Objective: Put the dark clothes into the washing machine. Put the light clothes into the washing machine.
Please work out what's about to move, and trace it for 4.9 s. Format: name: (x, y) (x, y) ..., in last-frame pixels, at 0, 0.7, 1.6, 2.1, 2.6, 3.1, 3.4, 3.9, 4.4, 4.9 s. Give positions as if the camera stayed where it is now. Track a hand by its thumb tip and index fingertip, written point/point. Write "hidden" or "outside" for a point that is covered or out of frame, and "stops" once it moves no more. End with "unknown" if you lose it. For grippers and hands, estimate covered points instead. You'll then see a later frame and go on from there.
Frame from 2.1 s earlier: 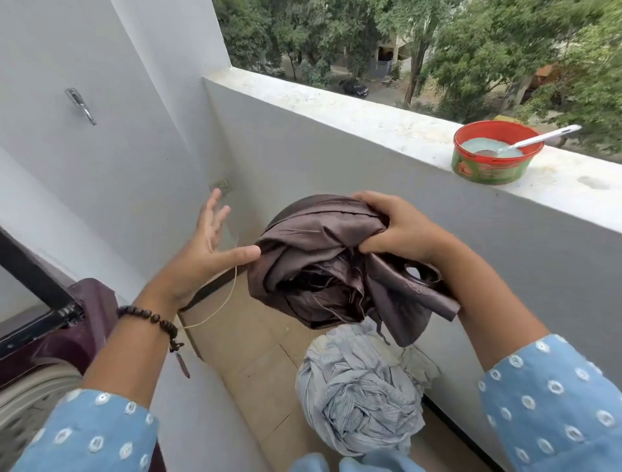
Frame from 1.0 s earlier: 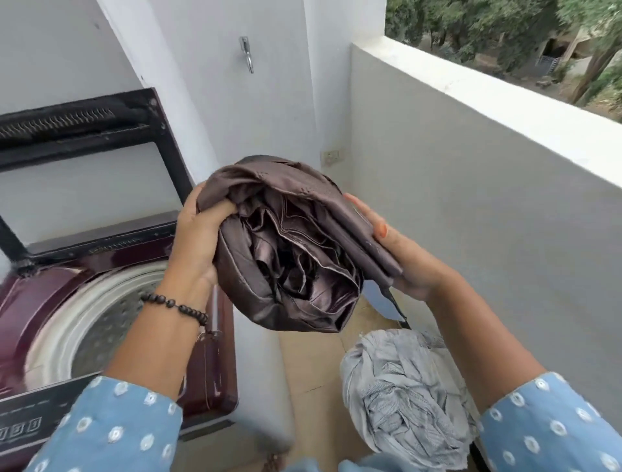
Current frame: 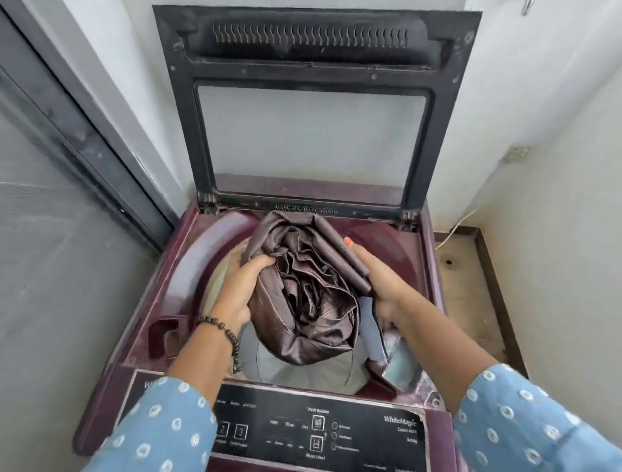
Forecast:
dark brown satin cloth: (305, 287) (314, 320) (314, 320) (314, 320) hidden hidden hidden hidden hidden hidden
light grey-blue patterned sheet: (482, 461) (482, 461) (482, 461) (482, 461) (482, 461) outside outside outside (612, 460) outside
left hand: (274, 259)/(274, 251) (278, 257)/(266, 251) (398, 267)/(401, 262) outside outside outside/(585, 457) outside/(608, 463) outside outside unknown
right hand: (345, 244)/(326, 257) (319, 249)/(320, 263) (395, 275)/(386, 277) outside outside outside outside outside outside outside

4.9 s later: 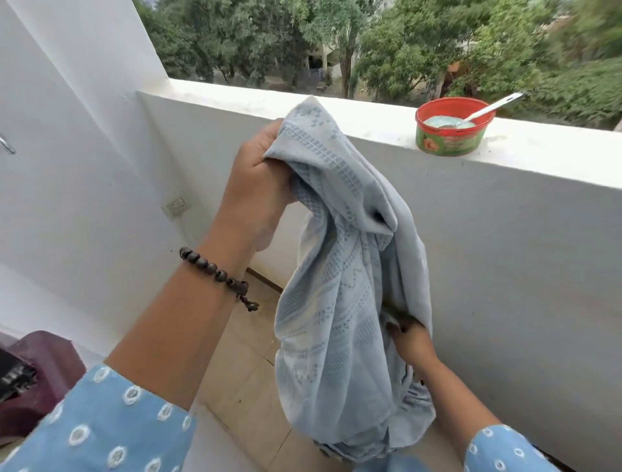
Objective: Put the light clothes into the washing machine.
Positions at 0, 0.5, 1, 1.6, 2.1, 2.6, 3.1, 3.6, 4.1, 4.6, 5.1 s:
light grey-blue patterned sheet: (345, 292) (371, 344) (423, 278) (354, 275) (345, 299) (321, 312) (321, 292) (299, 314) (286, 311) (296, 306) (324, 315)
left hand: (304, 154)/(325, 138) (370, 291)/(363, 223) (329, 290)/(322, 295) (303, 80)/(317, 75) (331, 156)/(337, 155) (261, 164)/(277, 157) (315, 123)/(350, 109) (210, 118)/(225, 90) (14, 193)/(21, 168) (127, 234)/(143, 243) (298, 262)/(268, 232)
right hand: (389, 323)/(391, 320) (396, 202)/(430, 225) (546, 26)/(576, 46) (404, 265)/(394, 234) (347, 200)/(344, 170) (354, 281)/(354, 265) (337, 186)/(330, 190) (349, 286)/(341, 280) (391, 207)/(395, 212) (379, 197)/(377, 191) (365, 198)/(358, 196)

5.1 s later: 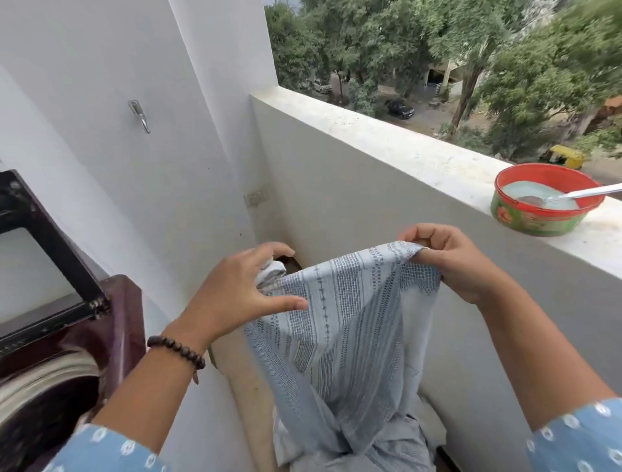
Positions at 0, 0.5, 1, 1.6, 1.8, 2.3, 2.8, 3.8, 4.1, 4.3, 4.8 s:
light grey-blue patterned sheet: (350, 346) (336, 355) (324, 355) (328, 353) (326, 348) (317, 343) (299, 335) (329, 309) (329, 344) (325, 352) (299, 340)
left hand: (307, 303)/(293, 264) (345, 254)/(321, 235) (263, 199)/(255, 198) (305, 295)/(296, 280) (306, 268)/(305, 251) (269, 204)/(279, 203) (189, 148)/(198, 147) (279, 206)/(291, 200) (325, 238)/(305, 201) (291, 214)/(288, 224) (267, 154)/(258, 156)
right hand: (402, 257)/(396, 252) (322, 276)/(314, 268) (316, 328)/(323, 312) (360, 227)/(358, 236) (347, 228)/(343, 236) (333, 268)/(326, 251) (339, 295)/(340, 302) (369, 159)/(350, 186) (312, 218)/(296, 223) (314, 238)/(323, 225) (303, 307)/(296, 277)

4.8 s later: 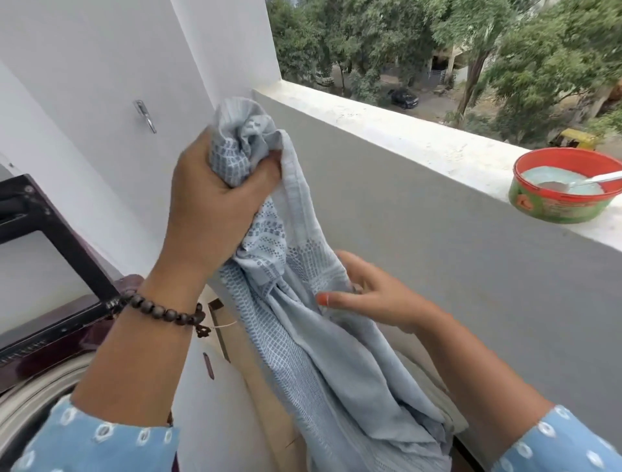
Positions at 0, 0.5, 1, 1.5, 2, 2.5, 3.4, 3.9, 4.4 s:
light grey-blue patterned sheet: (321, 336) (309, 313) (321, 309) (328, 320) (330, 330) (353, 337) (325, 331) (299, 304) (305, 317)
left hand: (284, 147)/(275, 149) (211, 63)/(198, 101) (217, 114)/(211, 134) (206, 138)/(226, 167) (204, 165)/(226, 178) (355, 209)/(343, 189) (253, 162)/(247, 159) unknown
right hand: (321, 303)/(312, 272) (375, 268)/(377, 272) (429, 34)/(416, 65) (376, 148)/(348, 172) (321, 288)/(342, 294) (313, 176)/(307, 196) (354, 253)/(354, 234) (431, 255)/(423, 254) (411, 196)/(392, 198)

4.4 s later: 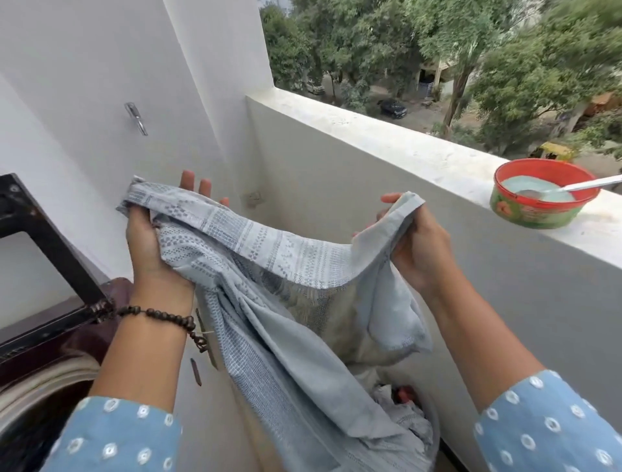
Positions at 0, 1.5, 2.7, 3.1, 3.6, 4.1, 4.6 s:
light grey-blue patterned sheet: (296, 316) (314, 335) (361, 299) (350, 342) (317, 295) (315, 263) (337, 226)
left hand: (139, 180)/(173, 173) (278, 195)/(276, 192) (202, 214)/(143, 197) (331, 315)/(315, 204) (262, 193)/(234, 157) (260, 225)/(252, 216) (208, 229)/(242, 160)
right hand: (399, 202)/(381, 202) (374, 167)/(347, 172) (363, 261)/(373, 258) (326, 286)/(339, 279) (330, 340)/(322, 256) (327, 230)/(326, 225) (370, 190)/(354, 157)

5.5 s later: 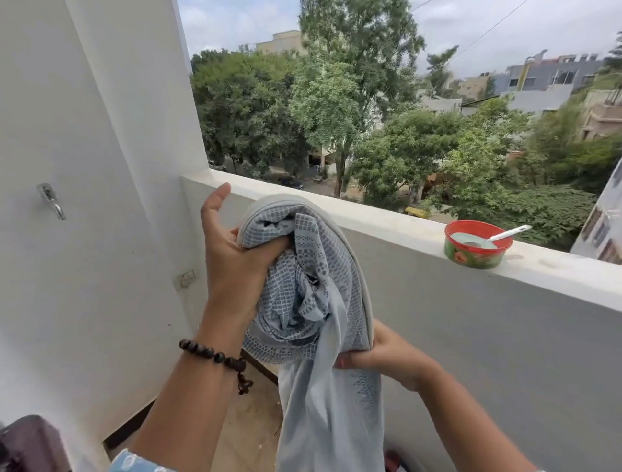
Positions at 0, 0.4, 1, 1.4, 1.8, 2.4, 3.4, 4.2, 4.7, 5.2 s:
light grey-blue patterned sheet: (311, 307) (352, 250) (337, 294) (353, 278) (384, 298) (361, 315) (399, 346) (432, 247) (467, 335) (394, 287)
left hand: (299, 236)/(237, 187) (290, 232)/(252, 199) (296, 217)/(284, 211) (313, 203)/(296, 211) (355, 313)/(336, 290) (331, 314)/(296, 313) (390, 292)/(301, 216) (405, 237)/(321, 219) (483, 323)/(397, 206) (385, 237)/(324, 183)
right hand: (336, 364)/(326, 325) (427, 166)/(417, 150) (383, 311)/(365, 279) (380, 334)/(354, 304) (422, 257)/(387, 244) (387, 301)/(381, 257) (446, 331)/(379, 281) (474, 222)/(459, 206) (454, 273)/(415, 265) (427, 325)/(380, 308)

